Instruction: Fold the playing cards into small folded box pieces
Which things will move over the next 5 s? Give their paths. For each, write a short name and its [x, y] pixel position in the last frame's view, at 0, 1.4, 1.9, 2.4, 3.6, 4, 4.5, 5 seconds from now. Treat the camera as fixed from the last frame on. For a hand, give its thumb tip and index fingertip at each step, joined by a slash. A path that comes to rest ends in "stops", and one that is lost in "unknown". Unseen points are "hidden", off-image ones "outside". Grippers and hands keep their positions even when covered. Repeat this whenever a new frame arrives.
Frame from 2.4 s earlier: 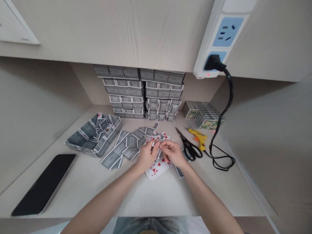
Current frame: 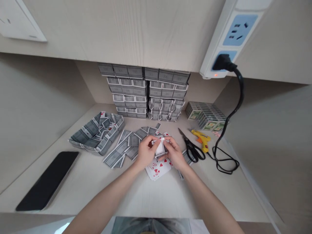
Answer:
folded spade playing card: [159, 147] [159, 144] [159, 144] [157, 147] [158, 153] [161, 149] stops
left hand: [159, 142]/[158, 143] [153, 140]/[157, 140] [154, 141]/[157, 140] [151, 144]/[155, 144] [154, 146]/[156, 148] [160, 143]/[163, 142] stops
right hand: [164, 142]/[163, 141] [164, 142]/[165, 140] [165, 142]/[165, 142] [163, 144]/[163, 142] [161, 145]/[157, 148] [164, 143]/[159, 144] [162, 146]/[157, 146] [161, 147]/[160, 153]

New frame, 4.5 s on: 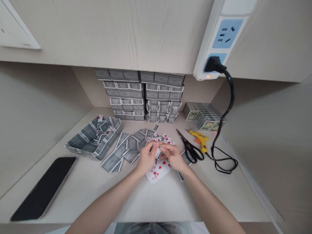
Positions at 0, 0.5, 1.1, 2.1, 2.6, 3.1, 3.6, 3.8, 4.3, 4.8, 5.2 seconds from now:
folded spade playing card: [158, 152] [158, 153] [157, 155] [159, 143] [158, 149] [159, 148] [164, 141] [168, 139] [165, 142] [162, 144] [161, 145]
folded grey-backed playing card: hidden hidden hidden hidden hidden hidden [156, 142] [153, 136] [158, 141] [157, 143] [158, 144]
left hand: [158, 144]/[162, 144] [158, 144]/[159, 150] [157, 146]/[153, 157] [154, 144]/[157, 136] [154, 143]/[159, 141] [154, 145]/[159, 141] [151, 141]/[153, 138] [149, 139]/[148, 137] [161, 149]/[157, 149] [157, 153]/[157, 153] [157, 153]/[158, 152]
right hand: [160, 149]/[156, 148] [159, 149]/[158, 156] [157, 153]/[164, 159] [160, 147]/[164, 152] [160, 149]/[159, 149] [160, 147]/[160, 146] [167, 140]/[167, 140] [172, 137]/[171, 136] [168, 140]/[166, 137] [163, 143]/[163, 137] [161, 144]/[162, 138]

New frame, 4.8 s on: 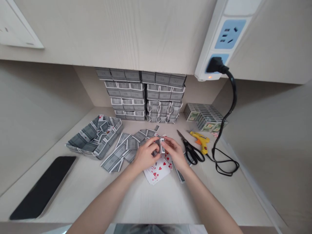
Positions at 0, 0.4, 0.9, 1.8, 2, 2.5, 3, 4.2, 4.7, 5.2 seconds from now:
folded spade playing card: [162, 145] [161, 145] [161, 146] [165, 147] [165, 148] [164, 145] [168, 142] [160, 143] [161, 145] [159, 141]
folded grey-backed playing card: [157, 144] [158, 145] [159, 145] [163, 147] [164, 148] [164, 145] [168, 142] [159, 143] [159, 145] [158, 141]
left hand: [157, 153]/[158, 154] [158, 153]/[158, 153] [158, 154]/[158, 154] [164, 156]/[161, 158] [165, 157]/[162, 157] [164, 156]/[161, 154] [162, 152]/[161, 153] [158, 150]/[159, 137] [157, 151]/[160, 139] [157, 149]/[158, 136]
right hand: [163, 144]/[163, 138] [162, 145]/[163, 139] [161, 146]/[162, 140] [161, 147]/[161, 147] [162, 148]/[161, 149] [161, 150]/[159, 148] [163, 148]/[162, 141] [164, 144]/[162, 144] [163, 146]/[164, 149] [161, 147]/[160, 140]

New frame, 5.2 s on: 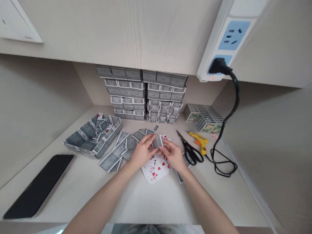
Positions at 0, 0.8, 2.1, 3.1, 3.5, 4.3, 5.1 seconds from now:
folded spade playing card: [158, 141] [166, 144] hidden hidden hidden hidden hidden
folded grey-backed playing card: [157, 141] [166, 144] hidden hidden hidden hidden hidden
ace of spades card: [152, 158] [152, 158] [164, 142] [164, 143] [166, 143] [166, 147] [166, 144]
hearts face card: hidden hidden [152, 146] [152, 145] [155, 145] [159, 148] [158, 146]
left hand: [156, 149]/[157, 136] [154, 169]/[158, 144] [151, 154]/[156, 137] [154, 142]/[154, 135] [154, 144]/[154, 136] [161, 153]/[167, 137] [157, 145]/[156, 144]
right hand: [160, 147]/[159, 140] [171, 140]/[173, 137] [168, 142]/[167, 144] [167, 141]/[167, 142] [170, 140]/[168, 140] [164, 143]/[161, 145] [162, 145]/[163, 142]

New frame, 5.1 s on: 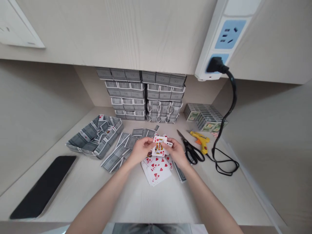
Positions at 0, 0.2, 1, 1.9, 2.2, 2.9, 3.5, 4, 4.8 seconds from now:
left hand: [158, 145]/[156, 144] [157, 143]/[153, 144] [158, 145]/[154, 143] [157, 146]/[154, 143] [157, 146]/[154, 143] [157, 144]/[158, 143] [160, 146]/[157, 146] [159, 144]/[155, 148] [156, 143]/[152, 155]
right hand: [163, 145]/[163, 142] [163, 145]/[161, 143] [163, 145]/[161, 147] [161, 148]/[161, 147] [161, 148]/[160, 146] [164, 145]/[163, 142] [162, 147]/[161, 145] [160, 149]/[163, 149] [160, 149]/[159, 145]

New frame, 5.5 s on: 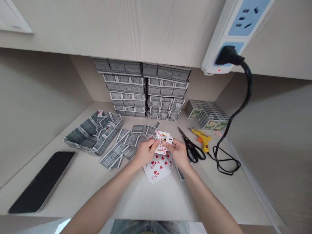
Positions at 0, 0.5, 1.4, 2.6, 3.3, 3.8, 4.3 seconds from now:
left hand: [159, 142]/[153, 151] [154, 139]/[155, 142] [158, 143]/[157, 147] [161, 149]/[160, 152] [162, 150]/[161, 155] [159, 145]/[156, 153] [160, 143]/[159, 149]
right hand: [164, 143]/[163, 140] [163, 143]/[158, 141] [164, 142]/[161, 146] [168, 142]/[165, 148] [169, 141]/[165, 139] [166, 142]/[162, 141] [168, 143]/[165, 138]

